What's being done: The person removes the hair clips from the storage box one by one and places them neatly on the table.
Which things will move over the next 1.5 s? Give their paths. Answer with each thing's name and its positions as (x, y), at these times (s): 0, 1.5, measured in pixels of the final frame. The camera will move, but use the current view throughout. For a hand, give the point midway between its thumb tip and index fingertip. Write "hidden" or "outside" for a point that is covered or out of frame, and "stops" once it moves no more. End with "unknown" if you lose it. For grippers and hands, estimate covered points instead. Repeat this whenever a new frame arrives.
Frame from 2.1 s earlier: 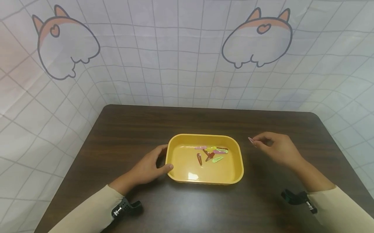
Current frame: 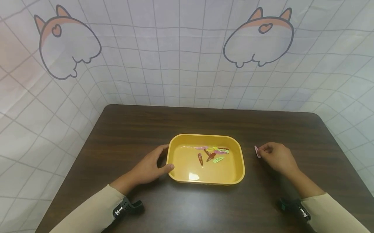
right hand: (255, 150) (250, 143)

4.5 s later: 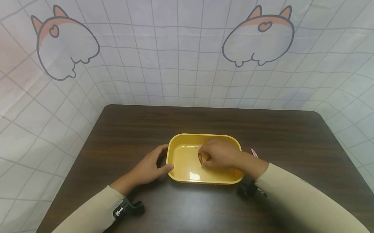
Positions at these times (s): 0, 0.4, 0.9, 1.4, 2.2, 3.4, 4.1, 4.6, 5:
red snap hair clip: (200, 159) (200, 159) (200, 158) (204, 154) (222, 144) (248, 142) (260, 146) (260, 150) (261, 152)
right hand: (201, 158) (201, 158) (202, 161) (207, 157) (220, 146) (245, 142) (257, 146) (257, 150) (257, 151)

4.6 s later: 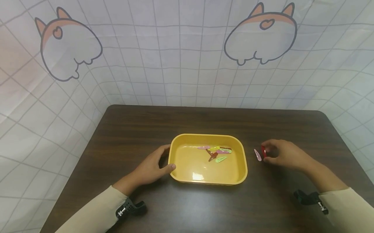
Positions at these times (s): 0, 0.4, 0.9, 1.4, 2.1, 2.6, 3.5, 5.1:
right hand: (260, 151) (260, 152) (260, 153) (260, 148) (242, 141) (228, 146) (216, 157) (217, 158)

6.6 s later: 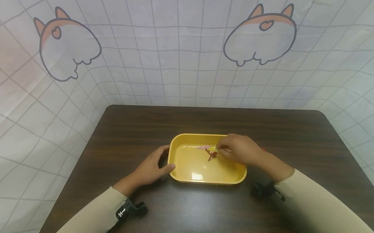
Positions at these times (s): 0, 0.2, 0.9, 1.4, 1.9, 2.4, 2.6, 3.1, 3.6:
light green snap hair clip: (218, 150) (218, 149) (230, 144) (244, 144) (258, 146) (268, 149) (270, 151) (273, 153) (273, 153)
right hand: (217, 151) (218, 149) (229, 142) (241, 142) (253, 143) (263, 145) (265, 146) (267, 148) (268, 146)

